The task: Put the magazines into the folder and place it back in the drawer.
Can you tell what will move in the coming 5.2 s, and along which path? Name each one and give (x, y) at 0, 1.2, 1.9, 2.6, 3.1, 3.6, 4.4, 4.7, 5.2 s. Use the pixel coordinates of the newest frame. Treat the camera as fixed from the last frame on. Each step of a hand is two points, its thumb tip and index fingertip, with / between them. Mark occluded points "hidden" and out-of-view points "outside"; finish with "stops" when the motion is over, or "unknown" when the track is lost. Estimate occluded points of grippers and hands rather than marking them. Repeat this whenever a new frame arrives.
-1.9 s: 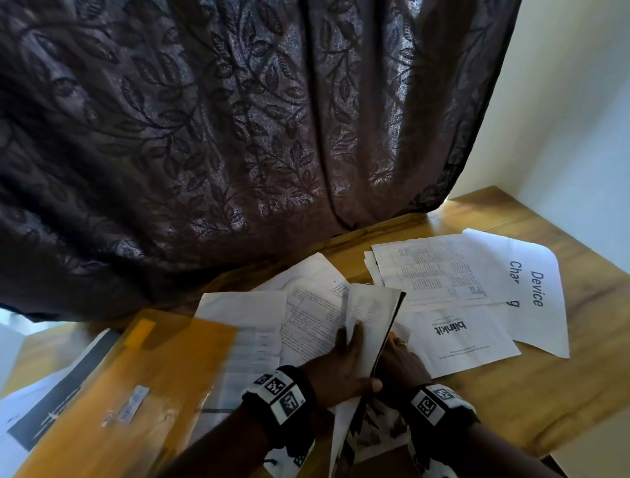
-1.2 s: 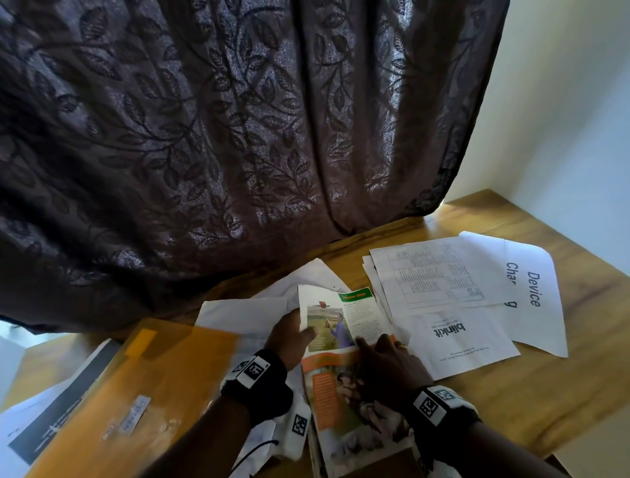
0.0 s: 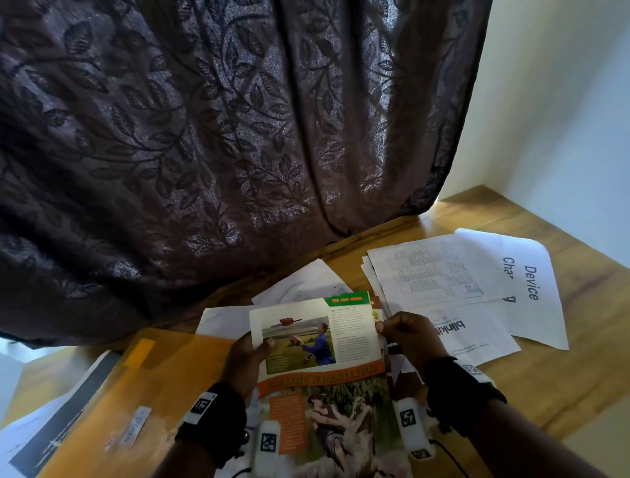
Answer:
colorful magazines: (325, 384) (331, 290) (270, 389) outside outside (231, 454) (176, 457) (153, 443) (159, 452)
orange plastic folder: (136, 414) (136, 414) outside outside outside outside outside outside outside
left hand: (270, 339)/(276, 329) (285, 315)/(291, 296) (168, 411)/(175, 407) outside/(177, 424) outside/(167, 457) outside/(170, 450) outside/(182, 451) outside/(195, 458) outside
right hand: (378, 323)/(381, 332) (370, 298)/(370, 281) (321, 393)/(311, 374) outside (284, 475)/(278, 456) (278, 452)/(280, 433) (232, 476)/(225, 469) (209, 459)/(210, 466) (212, 457)/(218, 449)

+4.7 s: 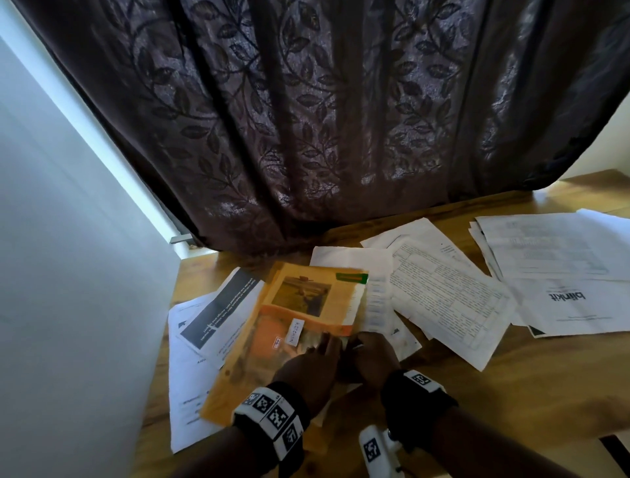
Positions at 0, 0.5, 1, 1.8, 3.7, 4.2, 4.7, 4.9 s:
colorful magazines: (300, 325) (303, 334) (300, 332) (297, 330) hidden hidden (313, 337) (314, 336)
orange plastic folder: (285, 343) (286, 353) (289, 353) (281, 351) hidden hidden (300, 352) (303, 352)
left hand: (327, 373)/(337, 341) (292, 371)/(296, 350) (219, 392)/(217, 371) (325, 410)/(300, 360) unknown
right hand: (343, 347)/(343, 352) (344, 347)/(348, 342) (343, 357)/(346, 354) (335, 361)/(325, 361) unknown

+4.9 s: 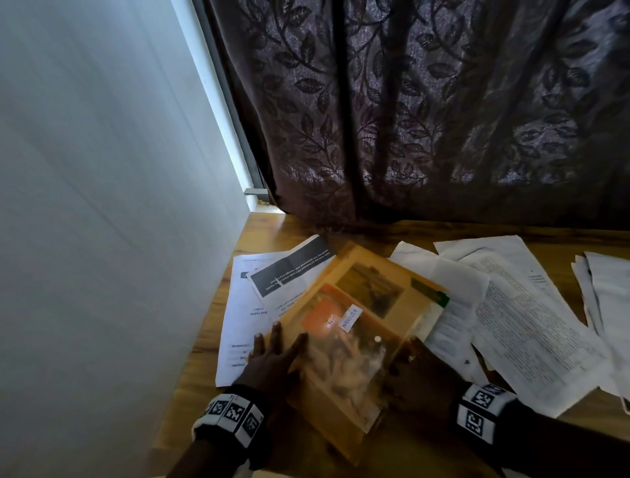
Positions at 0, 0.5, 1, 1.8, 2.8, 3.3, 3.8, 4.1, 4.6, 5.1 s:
colorful magazines: (364, 325) (355, 323) (351, 322) (353, 327) (353, 327) (353, 327) (353, 327) (353, 327) (354, 327) (348, 323)
left hand: (302, 376)/(305, 332) (295, 338)/(287, 326) (296, 332)/(283, 316) outside outside/(265, 464) outside outside outside (296, 431)/(289, 434) (304, 391)/(295, 390)
right hand: (397, 395)/(410, 403) (407, 367)/(404, 361) (384, 404)/(379, 362) outside outside outside outside outside (416, 341)/(420, 340) (400, 296)/(416, 277)

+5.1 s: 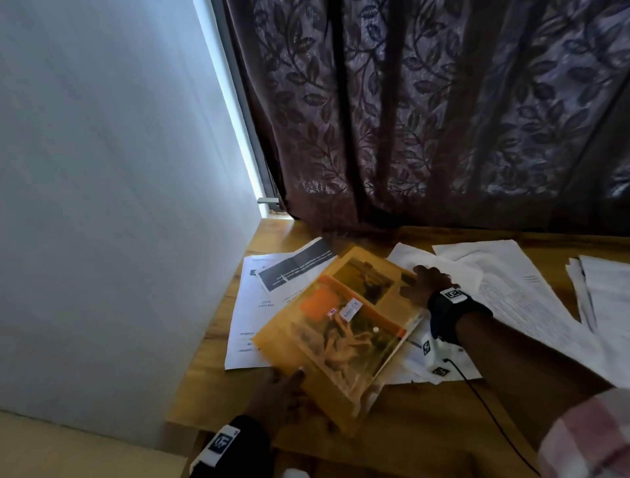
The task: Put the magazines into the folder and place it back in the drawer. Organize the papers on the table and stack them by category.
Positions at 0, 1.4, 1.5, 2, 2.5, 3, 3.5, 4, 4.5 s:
colorful magazines: (349, 317) outside outside outside outside hidden hidden hidden hidden
orange plastic folder: (341, 331) outside outside outside outside hidden hidden hidden hidden
wooden drawer: (345, 469) (345, 469) (345, 469) (345, 469) outside outside outside hidden hidden
sheet with blue table: (423, 261) (423, 261) (423, 261) (423, 261) (423, 261) (423, 261) (423, 261) (423, 261) (409, 316)
left hand: (305, 369)/(297, 370) outside outside outside outside outside/(323, 428) (337, 476)/(339, 403) (332, 347)/(330, 307) (361, 327)/(343, 318)
right hand: (398, 290)/(415, 274) outside outside outside outside outside/(425, 437) outside/(410, 413) (405, 373)/(414, 343) (430, 351)/(418, 319)

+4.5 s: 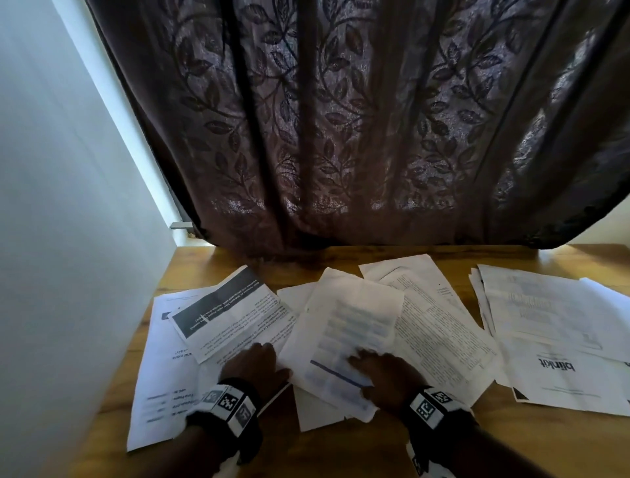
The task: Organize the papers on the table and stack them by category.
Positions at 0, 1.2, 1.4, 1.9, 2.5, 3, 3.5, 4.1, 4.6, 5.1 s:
sheet with blue table: (343, 337) (332, 341) (331, 327) (353, 332) (374, 346) (381, 326) (329, 327) (301, 332) (294, 347) (289, 373)
sheet with dark bands marked 2945: (239, 333) (239, 333) (239, 333) (253, 345) (253, 343) (269, 320) (269, 339) (250, 335) hidden hidden
sheet with dense text: (438, 333) (438, 333) (438, 333) (438, 333) (438, 333) (438, 333) (438, 333) (438, 333) (438, 333) (413, 330)
left hand: (291, 367)/(272, 359) (312, 308)/(326, 296) (312, 283)/(314, 270) (261, 356)/(275, 320) (286, 343)/(298, 310) (274, 265)/(278, 251) (268, 293)/(273, 293) (275, 312)/(275, 287) (267, 337)/(271, 324) (260, 357)/(266, 342)
right hand: (360, 384)/(348, 349) (344, 321)/(329, 284) (342, 287)/(333, 277) (385, 298)/(381, 290) (408, 317)/(407, 305) (419, 307)/(417, 296) (362, 311)/(356, 299) (333, 311)/(337, 302) (328, 324)/(326, 310) (417, 329)/(433, 307)

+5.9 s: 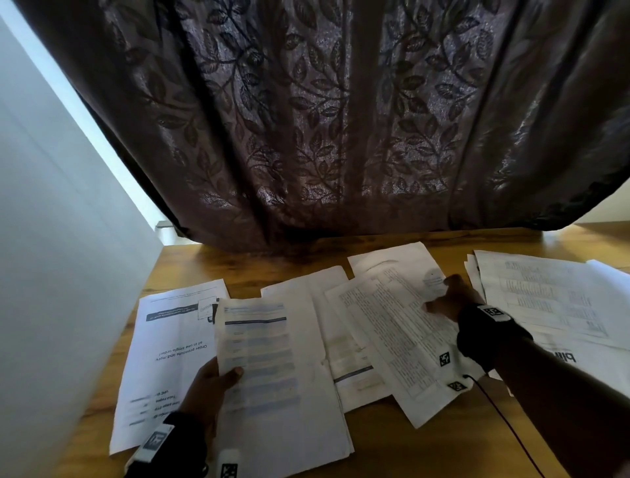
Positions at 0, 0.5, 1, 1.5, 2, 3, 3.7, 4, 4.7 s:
sheet with blue table: (278, 379) (283, 385) (256, 397) hidden hidden hidden hidden hidden hidden
sheet with dense text: (404, 335) (400, 316) (319, 364) (259, 400) (183, 417) outside outside hidden hidden
sheet with yellow table: (340, 337) (340, 337) (340, 337) (340, 337) (302, 352) (279, 388) (168, 420) (129, 440) (234, 305)
left hand: (241, 371)/(246, 356) (243, 372)/(252, 358) (243, 366)/(251, 358) (247, 370)/(252, 358) (176, 389)/(184, 379) (119, 431)/(109, 406) (73, 422)/(109, 406) (128, 432)/(134, 406) (224, 315)/(226, 302)
right hand: (427, 307)/(445, 288) (418, 273)/(425, 266) (368, 334)/(361, 326) (320, 362)/(316, 352) (339, 373)/(342, 332) (287, 374)/(261, 373) (207, 325)/(206, 326) (204, 338)/(206, 332) (291, 277)/(306, 255)

